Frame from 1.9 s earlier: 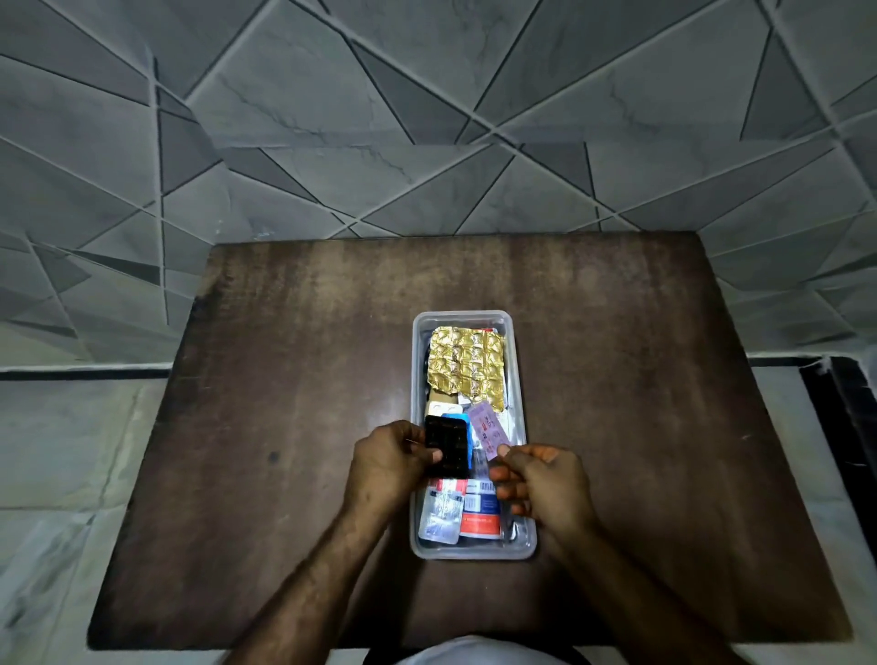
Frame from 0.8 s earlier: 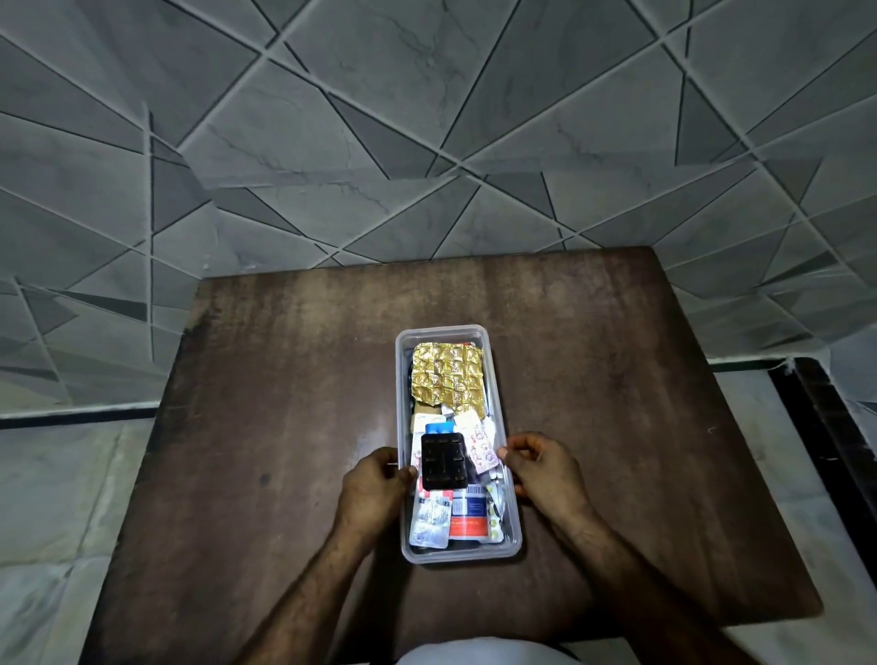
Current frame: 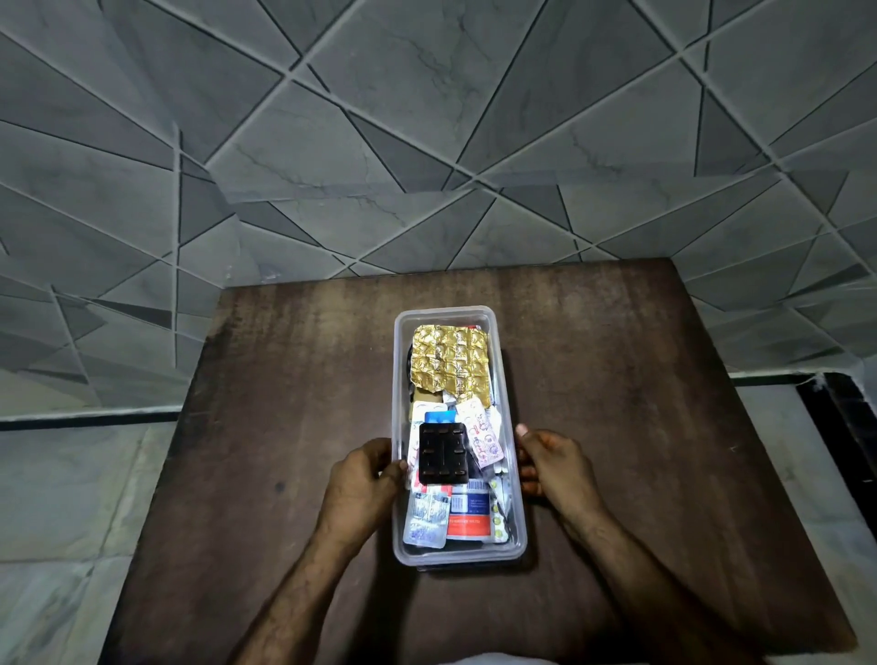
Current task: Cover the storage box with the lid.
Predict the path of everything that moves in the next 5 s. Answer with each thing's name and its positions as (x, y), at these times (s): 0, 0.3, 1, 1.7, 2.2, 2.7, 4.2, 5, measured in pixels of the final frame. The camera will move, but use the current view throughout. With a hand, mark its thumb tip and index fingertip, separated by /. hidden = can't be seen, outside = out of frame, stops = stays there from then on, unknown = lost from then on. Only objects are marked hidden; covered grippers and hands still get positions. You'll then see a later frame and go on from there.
clear plastic storage box: (454, 435) (443, 434) (431, 444) (440, 440) (454, 434) stops
blue-grey box lid: hidden hidden (497, 456) (548, 425) (578, 422) (550, 407) (453, 426) (455, 429)
left hand: (401, 461)/(408, 456) (389, 461)/(398, 447) (378, 472)/(386, 466) (391, 463)/(401, 456) (406, 458)/(411, 456) (457, 404)/(451, 391) (409, 409)/(406, 404) (411, 414)/(404, 410)
right hand: (516, 433)/(511, 456) (507, 463)/(512, 466) (494, 458)/(514, 475) (582, 409)/(580, 396) (614, 410)/(614, 398) (561, 396)/(569, 381) (499, 427)/(505, 414) (496, 429)/(500, 418)

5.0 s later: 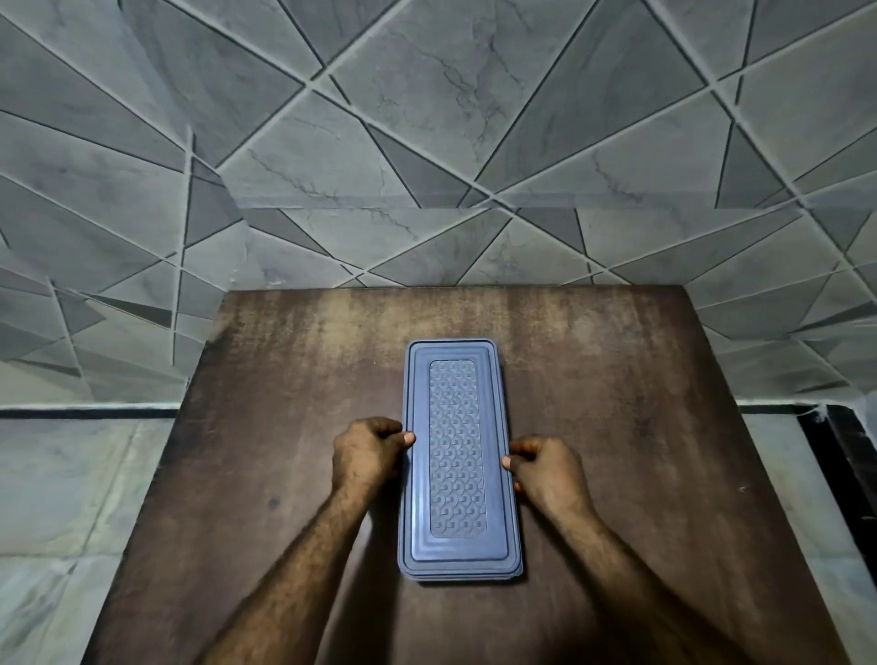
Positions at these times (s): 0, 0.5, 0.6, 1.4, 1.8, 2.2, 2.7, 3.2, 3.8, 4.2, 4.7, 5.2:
left hand: (414, 436)/(407, 432) (404, 381)/(408, 386) (406, 365)/(409, 369) (419, 344)/(416, 350) (419, 340)/(417, 350) (431, 330)/(430, 356) (426, 334)/(421, 355) (422, 398)/(412, 409) (418, 425)/(406, 429) (415, 471)/(406, 474) (425, 575)/(402, 552) (416, 571)/(398, 561)
right hand: (501, 458)/(506, 446) (495, 399)/(502, 411) (493, 378)/(497, 387) (476, 338)/(491, 349) (475, 337)/(486, 347) (461, 332)/(469, 347) (463, 336)/(472, 350) (494, 399)/(495, 401) (495, 430)/(500, 429) (501, 470)/(503, 475) (505, 565)/(516, 553) (503, 565)/(515, 555)

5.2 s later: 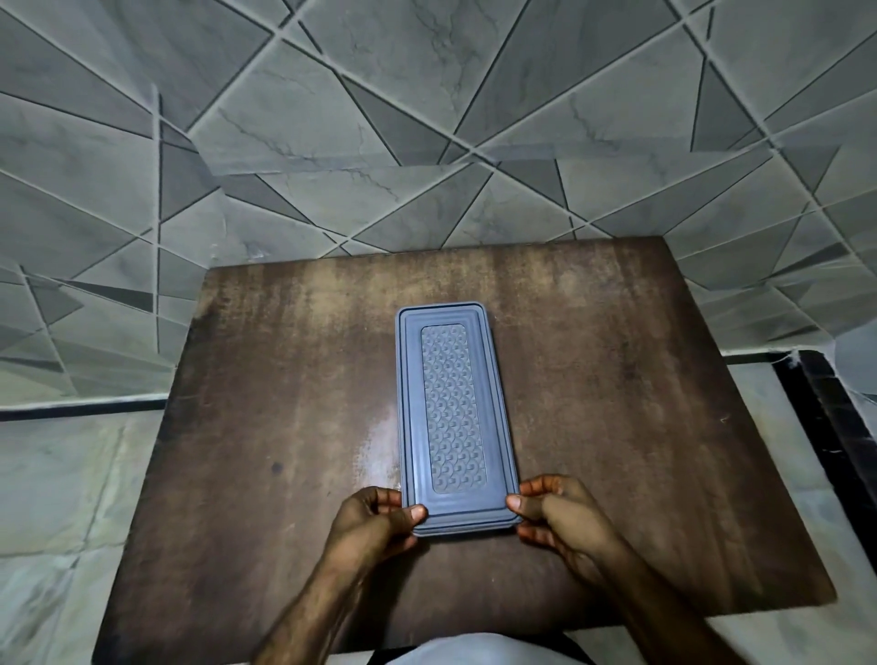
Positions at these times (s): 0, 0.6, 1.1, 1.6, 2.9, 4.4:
left hand: (422, 515)/(404, 508) (424, 527)/(410, 511) (410, 446)/(411, 454) (408, 353)/(404, 359) (419, 302)/(417, 323) (412, 478)/(402, 473)
right hand: (504, 502)/(515, 493) (504, 522)/(516, 499) (496, 448)/(508, 453) (488, 366)/(496, 363) (471, 305)/(478, 314) (505, 466)/(510, 479)

